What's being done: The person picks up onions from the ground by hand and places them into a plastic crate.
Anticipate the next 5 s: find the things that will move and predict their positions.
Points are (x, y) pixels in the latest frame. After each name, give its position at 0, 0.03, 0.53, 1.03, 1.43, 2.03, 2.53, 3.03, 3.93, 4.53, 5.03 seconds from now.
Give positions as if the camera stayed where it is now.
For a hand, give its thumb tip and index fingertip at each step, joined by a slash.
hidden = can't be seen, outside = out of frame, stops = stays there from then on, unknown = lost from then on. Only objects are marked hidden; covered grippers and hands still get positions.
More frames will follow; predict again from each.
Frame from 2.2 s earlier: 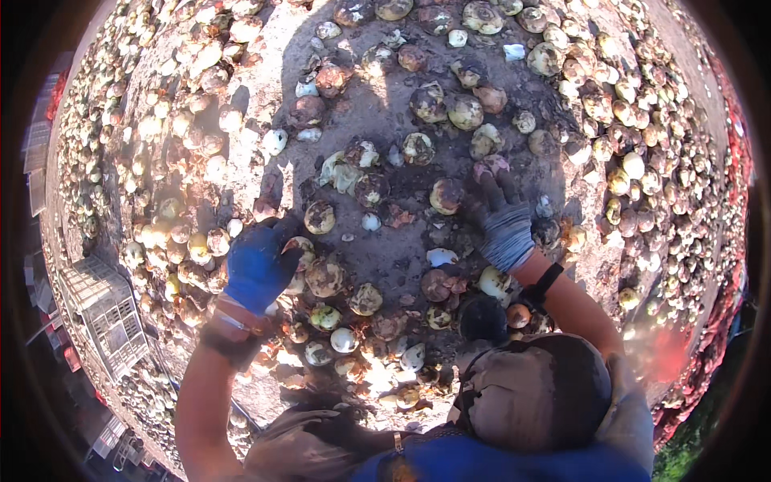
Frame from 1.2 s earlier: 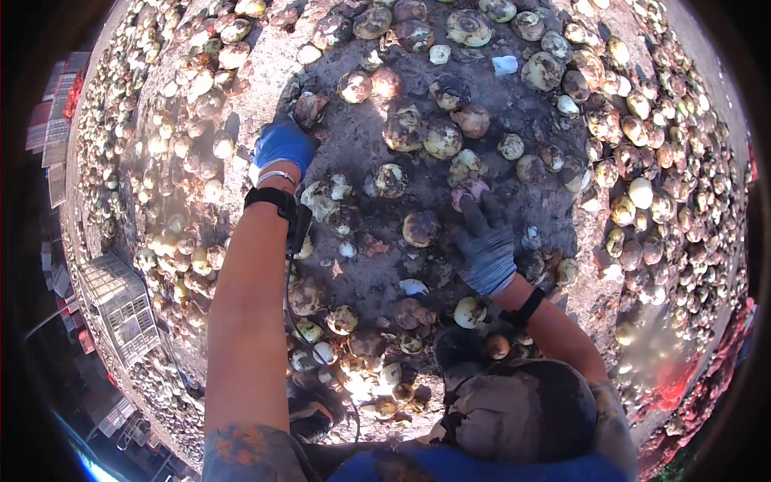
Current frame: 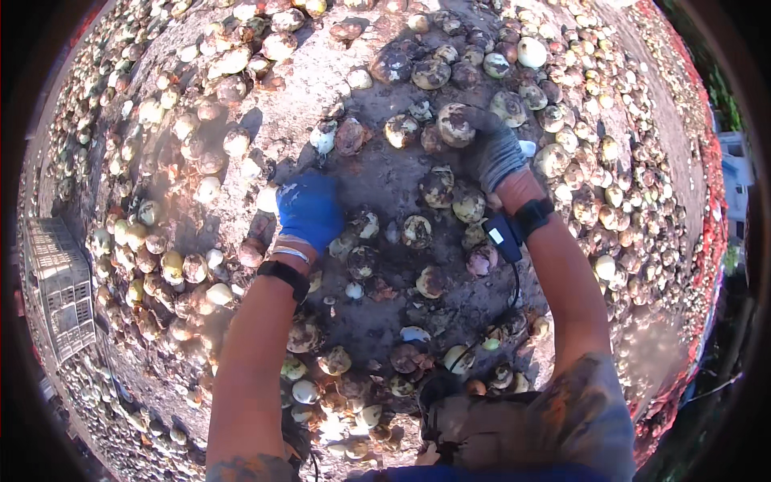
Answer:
mottled pale onion: (457, 124) (457, 131) (361, 234) (338, 244) (320, 252) (295, 263) hidden hidden hidden hidden hidden
dirty brown onion: (388, 66) (388, 66) (388, 66) (388, 66) (387, 65) (384, 255) hidden hidden hidden hidden hidden
large reddish-brown onion: hidden hidden hidden hidden hidden hidden hidden hidden (589, 204) (579, 220) (532, 289)
left hand: (331, 199)/(329, 189) (330, 198)/(329, 187) (373, 247)/(346, 185) (322, 236)/(311, 211) (337, 238)/(316, 201) (317, 254)/(306, 230) unknown
right hand: (472, 103)/(447, 103) (476, 108)/(446, 109) (356, 210)/(348, 197) (384, 92)/(389, 60) (390, 69)/(393, 51) (380, 226)/(363, 229) unknown

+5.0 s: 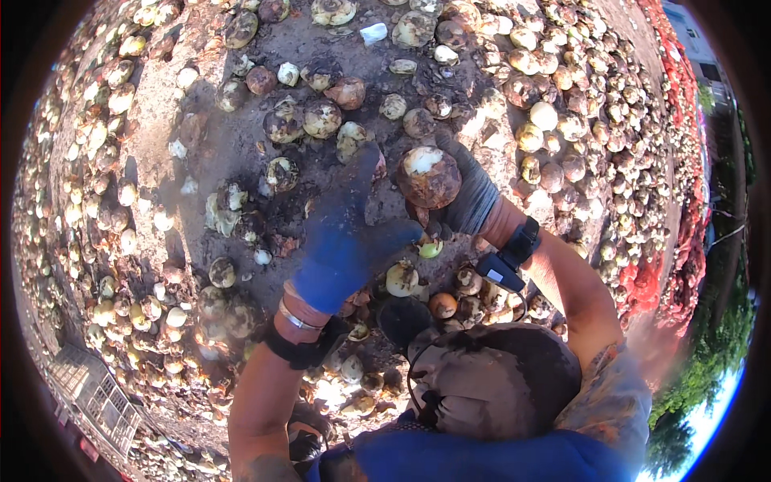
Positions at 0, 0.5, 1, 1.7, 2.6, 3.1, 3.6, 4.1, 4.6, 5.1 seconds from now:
large reddish-brown onion: (429, 177) (348, 239) (373, 280) (377, 320) (196, 434) hidden hidden hidden hidden hidden
white onion: hidden (519, 94) (523, 148) (394, 271) (168, 410) (108, 470) hidden hidden hidden hidden
mottled yellow-brown onion: hidden hidden hidden (454, 179) (245, 281) hidden hidden hidden hidden hidden
brown onion: hidden hidden hidden hidden hidden hidden hidden (565, 165) (522, 173) (342, 253)
left hand: (403, 229)/(374, 161) (359, 253)/(344, 210) (358, 242)/(386, 249) (385, 284)/(392, 246) (167, 421)/(154, 390) (107, 450)/(108, 433) (118, 345)/(114, 331) (298, 285)/(301, 258) (385, 268)/(381, 243) (344, 225)/(355, 219)
right hand: (442, 133)/(397, 158) (496, 118)/(516, 93) (529, 123)/(520, 123) (446, 190)/(453, 158) (209, 260)/(221, 266) unknown

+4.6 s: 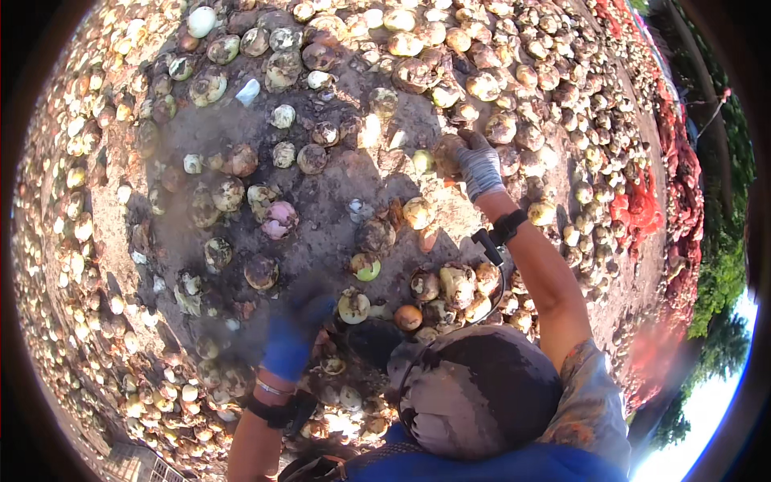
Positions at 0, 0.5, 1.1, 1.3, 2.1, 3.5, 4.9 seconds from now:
brown onion: (451, 154) (287, 301) (333, 311) (341, 327) (197, 417) hidden hidden
large yellow-brown onion: hidden (489, 118) (420, 160) (342, 274) (186, 365) hidden hidden
left hand: (330, 302)/(323, 278) (277, 277)/(291, 265) (331, 286)/(331, 252) (337, 291)/(338, 247) (190, 409)/(170, 328) (165, 450)/(163, 445) (251, 338)/(244, 343)
right hand: (448, 145)/(452, 135) (476, 128)/(487, 106) (415, 180)/(426, 148) (365, 290)/(348, 243) (392, 146)/(377, 138) (83, 135)/(80, 113) (412, 111)/(415, 96)

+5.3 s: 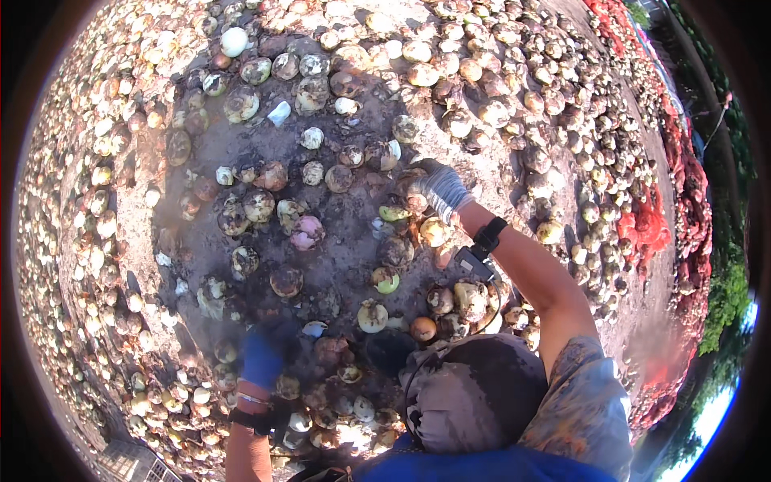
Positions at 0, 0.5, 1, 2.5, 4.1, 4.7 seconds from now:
pale yellow onion: (423, 74) (423, 74) (423, 74) (215, 328) hidden hidden
mottled yellow onion: hidden hidden hidden hidden (549, 224) (486, 240)
left hand: (287, 335)/(287, 331) (294, 319)/(273, 297) (310, 334)/(283, 311) (208, 456)/(191, 443) (281, 360)/(280, 338) (351, 338)/(346, 322)
right hand: (394, 185)/(396, 175) (385, 174)/(385, 151) (409, 84)/(424, 62) (186, 361)/(191, 352) (540, 225)/(555, 221) (485, 240)/(494, 218)

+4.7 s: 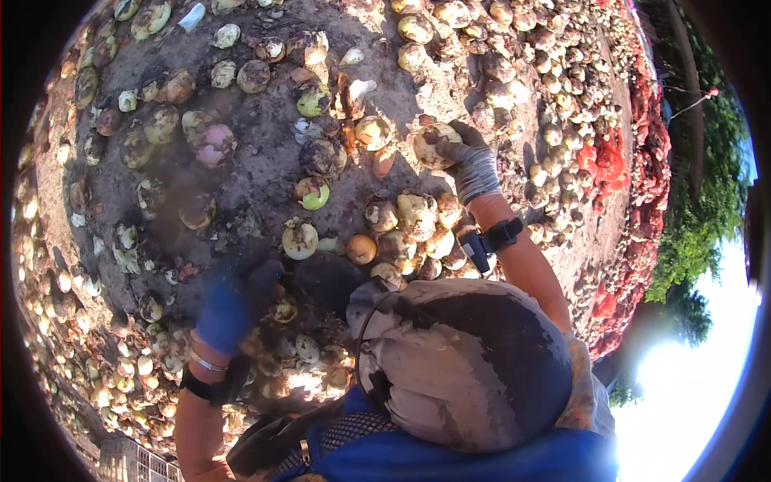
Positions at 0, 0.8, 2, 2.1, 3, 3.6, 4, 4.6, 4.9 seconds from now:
mottled yellow onion: (436, 146) (248, 269) (234, 260) (250, 270) (189, 436) hidden hidden hidden hidden
reddish-brown onion: hidden (496, 68) (423, 125) (392, 135) (167, 394) hidden hidden hidden hidden
left hand: (274, 271)/(268, 252) (235, 238)/(239, 223) (230, 242)/(226, 216) (233, 241)/(238, 210) (170, 413)/(148, 361) unknown
right hand: (434, 145)/(445, 123) (481, 75)/(504, 65) (412, 136)/(412, 108) (406, 121)/(379, 110) (277, 224)/(264, 196) (295, 137)/(281, 106) (105, 374)/(74, 333) unknown

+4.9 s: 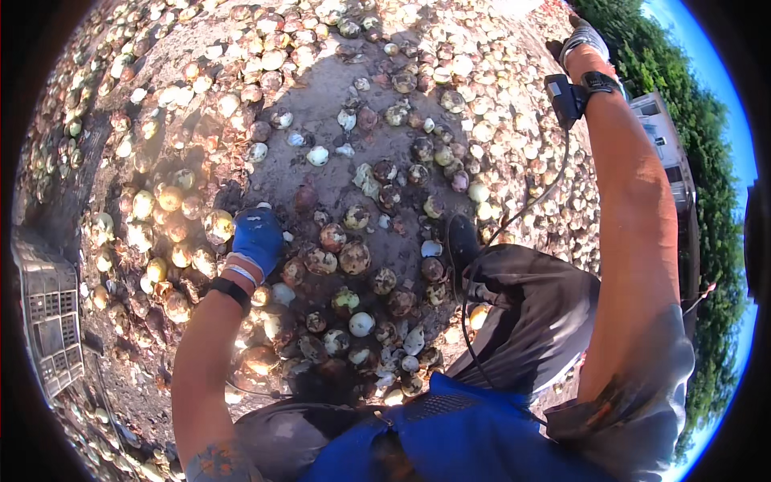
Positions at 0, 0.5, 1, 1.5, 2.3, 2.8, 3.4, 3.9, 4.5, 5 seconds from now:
patchy cream onion: hidden (448, 75) (429, 77) (397, 174) (422, 195) (434, 210) (406, 210) hidden hidden hidden
white and brown onion: hidden hidden hidden (451, 64) (416, 163) (418, 192) (391, 181) hidden hidden hidden
dirty pale green onion: (444, 95) (444, 95) (444, 95) (444, 95) (444, 95) (462, 92) (416, 152) hidden hidden hidden
left hand: (279, 229)/(271, 225) (292, 237)/(286, 231) (406, 190)/(400, 181) (376, 159)/(378, 161) (407, 176)/(397, 172) (425, 192)/(403, 189) (388, 186)/(377, 173) unknown
right hand: (553, 34)/(568, 22) (447, 92)/(451, 79) (419, 89)/(420, 84) (438, 82)/(436, 68) (438, 159)/(421, 130) (464, 96)/(463, 83) (429, 129)/(401, 139) (77, 112)/(76, 125) (465, 146)/(463, 141) (445, 117)/(445, 107)

